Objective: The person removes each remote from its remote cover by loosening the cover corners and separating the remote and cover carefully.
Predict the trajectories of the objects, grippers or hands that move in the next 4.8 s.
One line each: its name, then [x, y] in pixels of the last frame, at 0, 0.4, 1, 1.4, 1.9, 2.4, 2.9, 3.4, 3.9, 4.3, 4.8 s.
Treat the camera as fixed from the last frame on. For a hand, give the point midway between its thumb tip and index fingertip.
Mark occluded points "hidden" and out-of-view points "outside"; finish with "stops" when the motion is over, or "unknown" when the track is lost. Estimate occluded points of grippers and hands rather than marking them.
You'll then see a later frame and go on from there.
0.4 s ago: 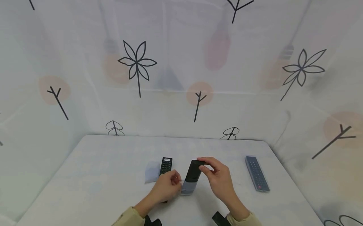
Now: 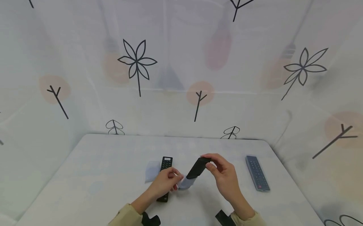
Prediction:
black remote control: [195, 172] [196, 173] [197, 166] [198, 165] [199, 165] [199, 170] [198, 171] stops
translucent silicone remote cover: [185, 183] [184, 183] [182, 175] [181, 171] [182, 169] [183, 175] [179, 174] stops
left hand: [187, 178] [188, 180] [183, 174] [180, 171] [180, 171] [183, 174] [178, 171] [175, 171] stops
right hand: [209, 161] [210, 162] [215, 156] [215, 158] [217, 157] [215, 160] [215, 167] [215, 170] stops

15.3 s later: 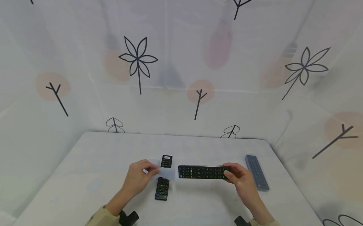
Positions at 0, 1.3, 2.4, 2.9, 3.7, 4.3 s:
black remote control: [205, 172] [209, 180] [206, 184] [204, 184] [200, 182] [196, 181]
translucent silicone remote cover: [164, 173] [162, 167] [174, 171] [177, 169] [177, 173] [178, 174]
left hand: [163, 171] [163, 165] [175, 168] [178, 166] [183, 164] [185, 165]
right hand: [229, 169] [232, 170] [225, 166] [222, 165] [214, 163] [208, 162]

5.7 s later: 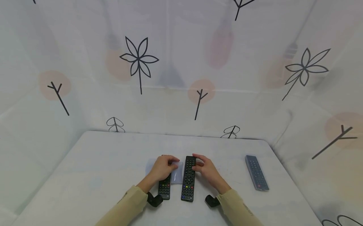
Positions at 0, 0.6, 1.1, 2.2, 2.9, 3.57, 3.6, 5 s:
remote in bluish translucent cover: [257, 173] [257, 173] [257, 173] [257, 173] [257, 173] [254, 174] [254, 174] [221, 174]
left hand: [184, 164] [183, 165] [183, 165] [182, 164] [181, 163] [182, 164] [182, 164] [193, 166]
right hand: [197, 162] [196, 162] [201, 160] [245, 159] [270, 170] [268, 172] [268, 171] [235, 173]

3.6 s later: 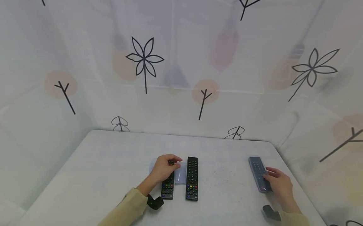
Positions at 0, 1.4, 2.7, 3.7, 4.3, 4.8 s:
remote in bluish translucent cover: [260, 174] [228, 173] [204, 183] [200, 183] [197, 185] [197, 186]
left hand: [186, 164] [197, 166] [197, 170] [195, 167] [194, 170] [196, 171]
right hand: [273, 173] [239, 175] [214, 182] [206, 184] [203, 180] [199, 184]

